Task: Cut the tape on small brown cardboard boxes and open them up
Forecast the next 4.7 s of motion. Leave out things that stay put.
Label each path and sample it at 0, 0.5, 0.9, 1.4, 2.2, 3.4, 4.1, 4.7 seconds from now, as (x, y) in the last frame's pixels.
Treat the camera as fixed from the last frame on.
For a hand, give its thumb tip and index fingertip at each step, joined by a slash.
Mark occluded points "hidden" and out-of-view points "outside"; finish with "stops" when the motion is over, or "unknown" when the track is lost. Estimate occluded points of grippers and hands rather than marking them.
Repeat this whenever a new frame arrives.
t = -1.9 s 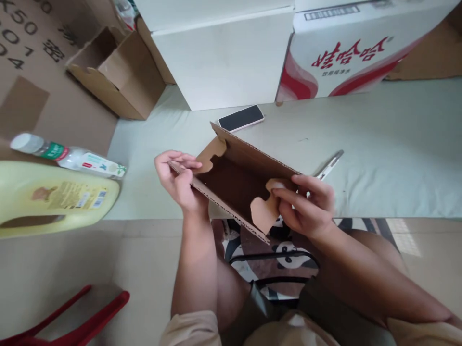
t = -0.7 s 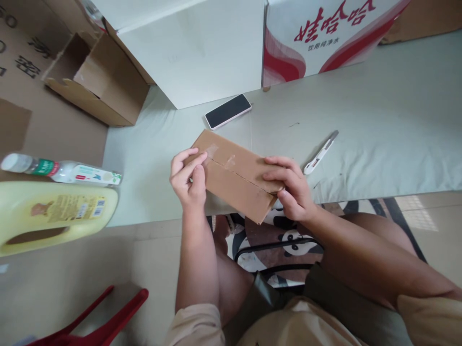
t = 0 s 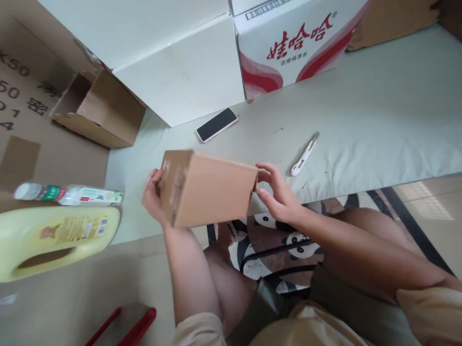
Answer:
small brown cardboard box: (209, 188) (238, 155) (229, 160) (235, 159) (241, 158) (241, 158) (240, 158) (235, 160)
white utility knife: (305, 154) (305, 154) (305, 154) (306, 151) (293, 212) (291, 216) (302, 241) (296, 157)
right hand: (257, 189)/(253, 167) (264, 185)/(250, 165) (258, 194)/(241, 171) (294, 162)/(297, 162) (279, 232)/(285, 219) (282, 230)/(287, 224) (294, 265)/(298, 260) (285, 175)/(288, 153)

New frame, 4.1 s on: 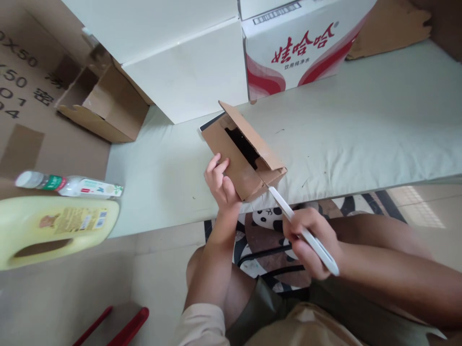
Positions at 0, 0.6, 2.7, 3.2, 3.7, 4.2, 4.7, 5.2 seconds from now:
small brown cardboard box: (243, 154) (239, 155) (230, 181) (265, 213) (235, 157) (229, 153) (376, 128) outside
white utility knife: (302, 229) (295, 157) (290, 157) stops
right hand: (293, 252)/(297, 248) (285, 174)/(288, 153) (302, 148)/(296, 168) (279, 186)/(282, 178) (311, 131)/(289, 151) (278, 164)/(287, 172) (391, 173)/(412, 186) (405, 93)/(409, 90)

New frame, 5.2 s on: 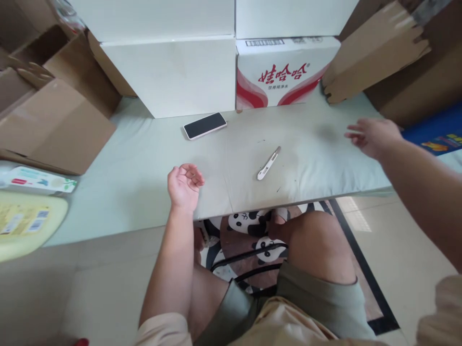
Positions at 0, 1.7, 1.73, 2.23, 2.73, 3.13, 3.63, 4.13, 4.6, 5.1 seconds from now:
small brown cardboard box: (373, 53) (339, 82) stops
small brown cardboard box: (51, 123) (51, 123) (51, 123) (51, 123) (51, 123) (51, 123) (68, 125) (227, 180) (232, 185) (232, 186)
left hand: (173, 161)/(191, 168) (181, 144)/(197, 146) (180, 144)/(196, 146) (161, 143)/(176, 150) (104, 168)/(130, 167) (36, 212)/(65, 206) (37, 215)/(57, 210) (64, 189)/(92, 171) (188, 165)/(169, 165) (198, 160)/(189, 160)
right hand: (350, 127)/(352, 125) (339, 106)/(340, 103) (339, 106)/(340, 103) (328, 90)/(327, 91) (278, 113)/(278, 117) (125, 163)/(124, 161) (52, 149)/(47, 139) (229, 170)/(220, 175) (259, 166)/(256, 168) (289, 190)/(268, 172)

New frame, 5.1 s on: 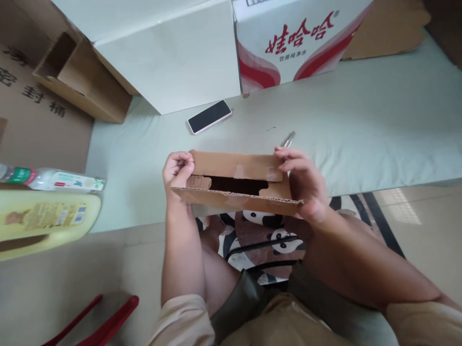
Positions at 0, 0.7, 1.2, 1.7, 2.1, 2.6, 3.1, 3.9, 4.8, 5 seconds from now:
small brown cardboard box: (237, 183) (236, 182) (208, 146) (233, 141) (227, 146) (231, 148) (244, 145) (240, 145) stops
white utility knife: (287, 141) (287, 141) (287, 141) (287, 141) (287, 141) (286, 153) (307, 185) (275, 222) (270, 231) (284, 257)
left hand: (192, 161)/(184, 160) (192, 180)/(188, 181) (168, 163)/(171, 164) (204, 162)/(215, 166) (221, 178)/(228, 160) (221, 179)/(229, 163) (241, 184)/(239, 162) (241, 183)/(239, 161) (240, 182)/(238, 162) (234, 187)/(234, 163)
right hand: (291, 199)/(270, 172) (281, 176)/(265, 163) (259, 181)/(240, 159) (267, 198)/(249, 165) (264, 192)/(243, 173) (276, 168)/(281, 166) (290, 204)/(300, 189) (259, 238)/(265, 233) (258, 224)/(265, 233) (272, 258)/(280, 260)

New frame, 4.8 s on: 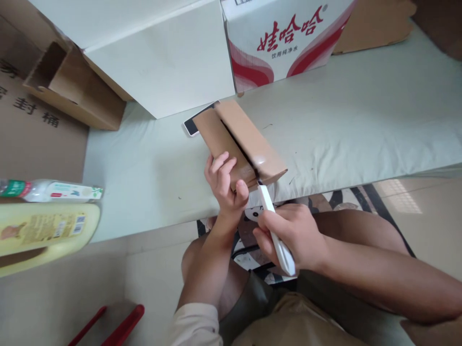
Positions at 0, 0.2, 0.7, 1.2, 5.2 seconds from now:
small brown cardboard box: (240, 144) (235, 146) (216, 144) (223, 149) outside
white utility knife: (275, 227) (295, 250) (292, 155) (281, 147) (281, 147)
left hand: (241, 180)/(238, 160) (235, 185)/(233, 162) (185, 178)/(192, 170) (196, 176)/(186, 167) (201, 179)/(207, 174)
right hand: (262, 222)/(270, 230) (278, 255)/(287, 257) (278, 175)/(279, 158) (259, 185)/(257, 161) (377, 70)/(367, 84)

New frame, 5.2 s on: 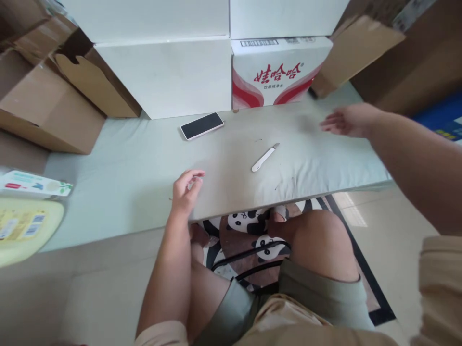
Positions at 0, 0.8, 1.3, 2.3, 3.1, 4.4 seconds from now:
small brown cardboard box: (355, 53) hidden hidden hidden hidden (320, 72)
small brown cardboard box: (100, 85) (100, 85) (97, 80) (200, 176) (209, 172) (227, 143)
left hand: (201, 178)/(205, 175) (157, 192)/(165, 187) (141, 192)/(149, 192) (118, 175)/(149, 173) (161, 161)/(167, 156) (212, 165)/(205, 157)
right hand: (335, 112)/(330, 120) (130, 128)/(128, 125) (95, 99)/(103, 110) (234, 176)/(221, 169) (247, 166)/(242, 152) (250, 172)/(236, 159)

